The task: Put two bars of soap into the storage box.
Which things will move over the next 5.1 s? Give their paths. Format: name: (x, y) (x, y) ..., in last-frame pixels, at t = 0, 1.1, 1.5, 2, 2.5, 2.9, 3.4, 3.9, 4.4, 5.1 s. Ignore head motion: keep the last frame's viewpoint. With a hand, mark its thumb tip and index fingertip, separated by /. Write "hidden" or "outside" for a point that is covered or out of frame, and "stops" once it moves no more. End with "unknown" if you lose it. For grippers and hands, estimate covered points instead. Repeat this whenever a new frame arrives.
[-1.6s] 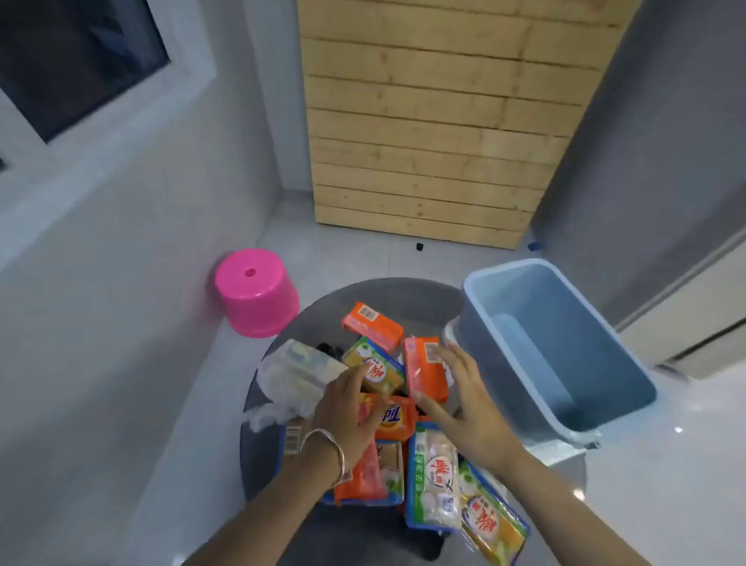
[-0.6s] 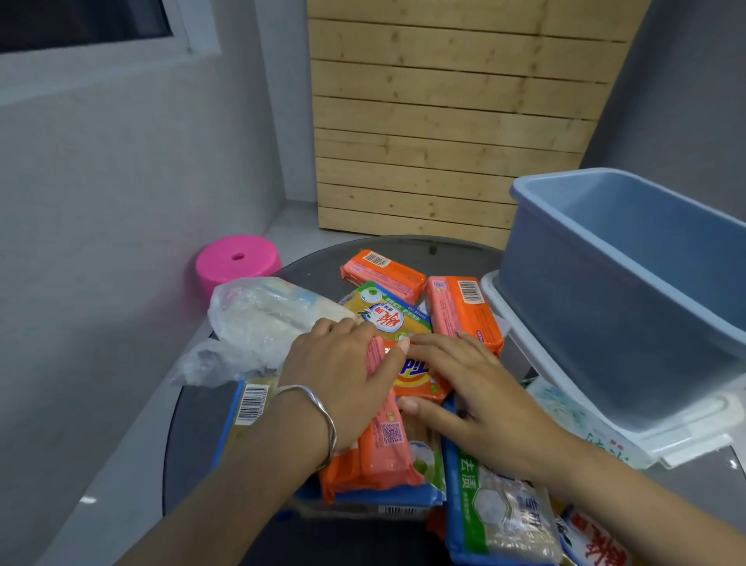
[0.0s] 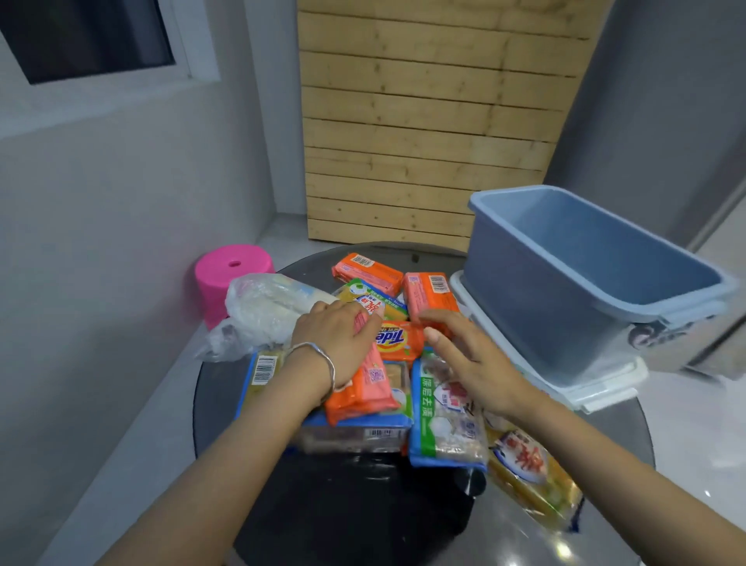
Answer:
pale soap bar in blue-green wrapper: (448, 414) (448, 414) (484, 419) (571, 464) (532, 499) (523, 493) (690, 317) outside (590, 277) (560, 293)
yellow soap bar in blue-green wrapper: (530, 470) (530, 470) (530, 470) (530, 470) (495, 533) (542, 463) (602, 372) (667, 276) (574, 325) (569, 330)
left hand: (378, 310)/(364, 312) (487, 468)/(472, 414) (479, 452)/(470, 417) (458, 419)/(453, 422) (506, 471)/(519, 491) (530, 474)/(519, 429) (594, 214)/(572, 241) (524, 257)/(492, 237) (547, 227)/(520, 227) (543, 240)/(544, 241)
right hand: (426, 332)/(408, 320) (516, 413)/(504, 408) (504, 416)/(507, 433) (592, 426)/(573, 425) (544, 474)/(542, 462) (542, 471)/(543, 423) outside/(707, 272) outside/(688, 204) (582, 260)/(567, 273) (558, 343)/(550, 328)

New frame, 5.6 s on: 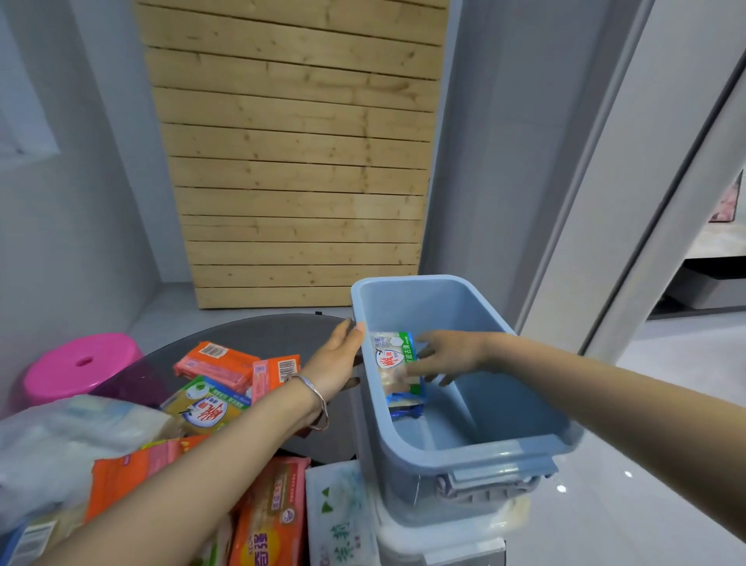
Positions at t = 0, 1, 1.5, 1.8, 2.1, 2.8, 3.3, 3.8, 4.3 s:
yellow soap bar with blue edges and barcode: outside outside outside outside outside (14, 459) (240, 376) (242, 390) (247, 392)
yellow soap bar in blue-green wrapper: (206, 408) (206, 408) (206, 408) (206, 408) (206, 408) (206, 408) (206, 408) (225, 410) (220, 397)
orange wrapped soap bar: (134, 473) (156, 515) (262, 481) (257, 487) (273, 523) stops
left hand: (364, 321)/(361, 311) (97, 514)/(142, 512) (60, 503)/(96, 482) (44, 552)/(75, 534) outside/(79, 563) (43, 401)/(55, 381) (208, 371)/(200, 385) (221, 389)/(196, 378) (235, 359)/(230, 381)
right hand: (395, 376)/(397, 360) (150, 519)/(153, 541) (215, 518)/(262, 459) (187, 534)/(243, 456) outside/(101, 520) (104, 388)/(43, 419) (279, 343)/(244, 349) (280, 361)/(246, 368) (276, 369)/(250, 372)

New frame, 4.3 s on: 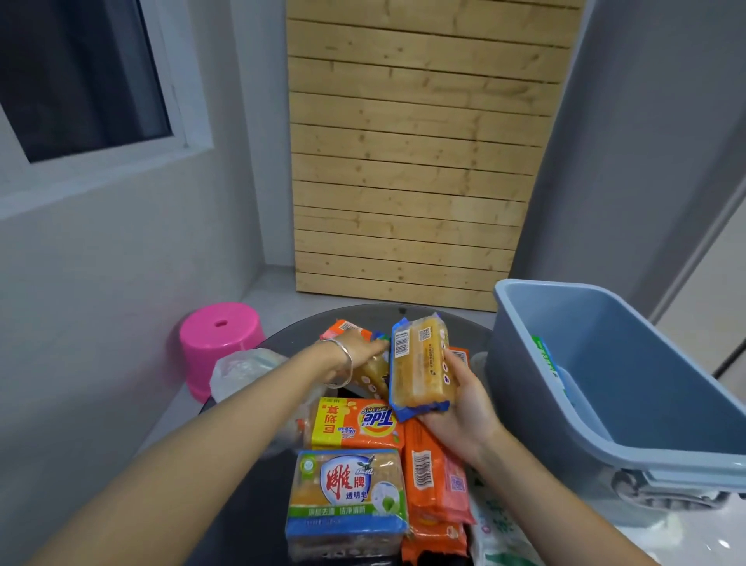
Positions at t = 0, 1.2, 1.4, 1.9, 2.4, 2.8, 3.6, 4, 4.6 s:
yellow soap bar with blue edges and barcode: (420, 365) (378, 465) (486, 403) (633, 369) (597, 392) (589, 416) (580, 418) (578, 412) hidden
yellow soap bar in blue-green wrapper: (373, 368) (408, 423) (545, 359) (630, 324) (584, 350) (578, 372) (578, 376) (573, 366) (580, 369)
left hand: (388, 336)/(377, 356) (390, 379)/(403, 383) (521, 298)/(513, 346) (552, 343)/(524, 346) (542, 358)/(527, 343) (545, 358)/(531, 343) (554, 351)/(536, 340) (553, 349)/(534, 339) (430, 361)/(436, 354)
right hand: (436, 350)/(406, 349) (398, 419)/(386, 411) (534, 348)/(497, 365) (617, 310)/(598, 327) (568, 344)/(569, 358) (567, 361)/(567, 383) (592, 425)/(559, 334) (582, 409)/(560, 334) (589, 415)/(548, 346)

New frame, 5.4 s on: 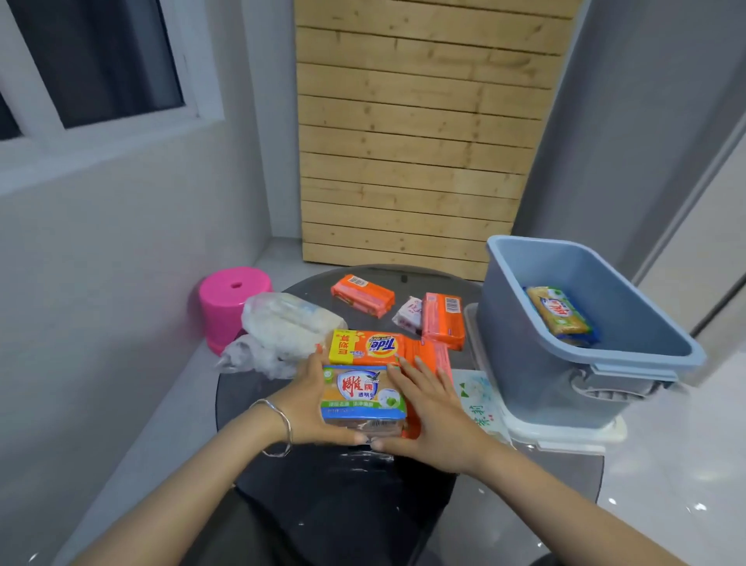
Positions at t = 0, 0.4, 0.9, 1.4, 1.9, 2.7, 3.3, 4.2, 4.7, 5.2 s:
twin pack of soap in blue-green wrapper: (364, 398) (362, 393) (491, 243) (612, 288) (544, 342) (568, 338) stops
orange wrapped soap bar: (429, 362) (429, 362) (429, 362) (429, 362) (429, 362) (429, 362) (429, 380) (494, 278) (614, 279) (563, 364)
left hand: (363, 436)/(340, 355) (364, 422)/(351, 357) (477, 275)/(458, 191) (532, 278)/(519, 265) (521, 302)/(512, 262) (428, 312)/(419, 285) (375, 370)/(368, 329) (463, 259)/(469, 261) (585, 237)/(582, 249) (538, 256)/(538, 249)
right hand: (370, 441)/(387, 357) (366, 424)/(372, 359) (485, 283)/(476, 223) (606, 307)/(594, 260) (548, 365)/(535, 321) (516, 259)/(522, 255) (412, 364)/(428, 350) (530, 247)/(498, 252) (644, 261)/(601, 274) (579, 369)/(562, 369)

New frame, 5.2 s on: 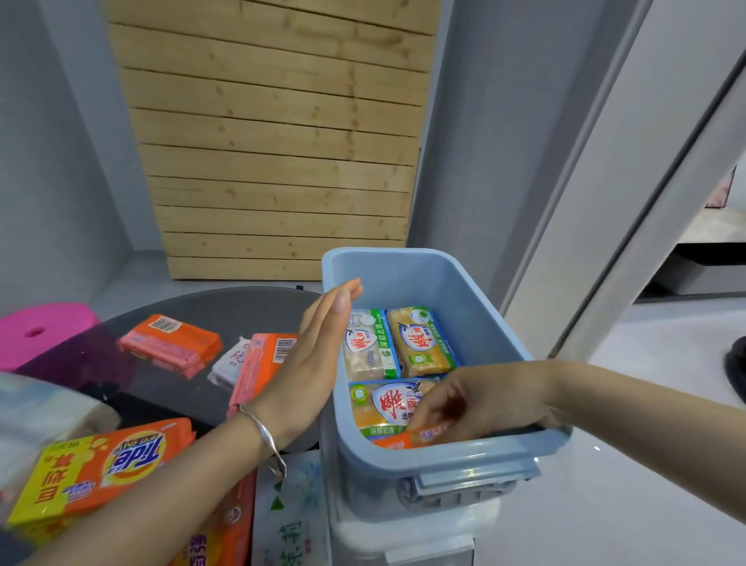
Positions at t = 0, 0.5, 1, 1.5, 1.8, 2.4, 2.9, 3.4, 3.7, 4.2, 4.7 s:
orange wrapped soap bar: (266, 369) (266, 369) (261, 381) (238, 337) (284, 264) (478, 386) (456, 383) (478, 398) (486, 403) (482, 409) (473, 405)
left hand: (336, 298)/(365, 274) (215, 308)/(273, 301) (193, 311)/(237, 354) (156, 289)/(233, 327) (159, 218)/(261, 243) (357, 348)/(350, 297) (356, 347)/(353, 296) (478, 345)/(466, 323) (521, 402)/(467, 370) (516, 413)/(474, 360) (499, 420)/(465, 371)
right hand: (425, 449)/(408, 446) (404, 330)/(384, 343) (252, 353)/(270, 347) (233, 357)/(249, 340) (278, 253)/(321, 231) (452, 347)/(455, 332) (433, 360)/(454, 347) (494, 306)/(477, 315) (522, 305)/(486, 313) (531, 305)/(490, 314) (500, 333)/(472, 342)

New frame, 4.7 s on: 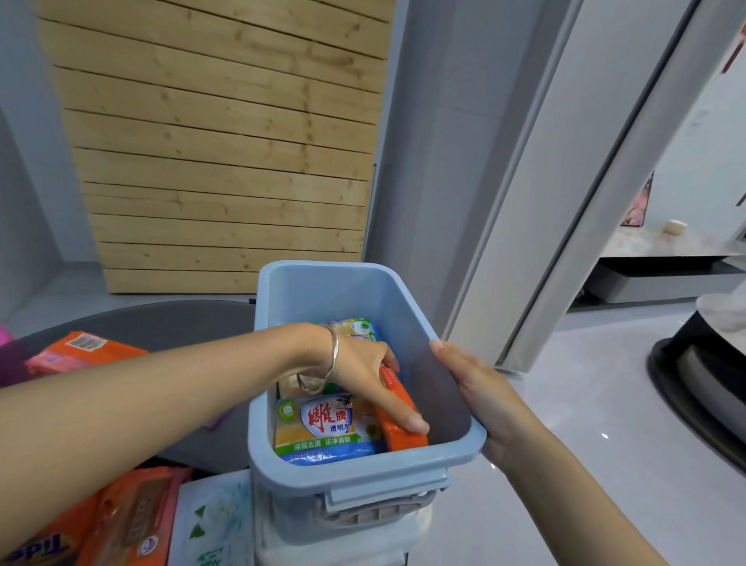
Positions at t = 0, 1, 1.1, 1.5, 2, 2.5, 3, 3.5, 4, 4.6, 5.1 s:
orange wrapped soap bar: (400, 412) (411, 399) (404, 405) (404, 404) (398, 403) (383, 402) (330, 345) (350, 422) (336, 435) (336, 435) hidden
orange wrapped soap bar: (134, 519) (134, 519) (134, 519) (134, 519) (134, 519) (134, 519) (134, 519) (134, 519) (134, 519) outside (99, 389)
orange and yellow Tide soap pack: (47, 539) (47, 539) (47, 539) (47, 539) (47, 539) (47, 539) (47, 539) (47, 539) outside hidden hidden
left hand: (422, 425)/(401, 379) (432, 432)/(411, 350) (415, 442)/(404, 359) (415, 409)/(406, 370) (402, 366)/(376, 360) (398, 363)/(382, 372) (273, 249)/(267, 216) (70, 405)/(98, 377) (63, 556)/(86, 453) outside/(143, 504) (99, 520)/(81, 247)
right hand: (430, 342)/(405, 351) (427, 340)/(411, 346) (429, 340)/(410, 348) (428, 341)/(410, 346) (425, 341)/(413, 348) (424, 341)/(411, 345) (342, 329)/(332, 314) (352, 403)/(327, 402) (320, 385)/(309, 374) outside/(163, 560) (115, 441)/(124, 418)

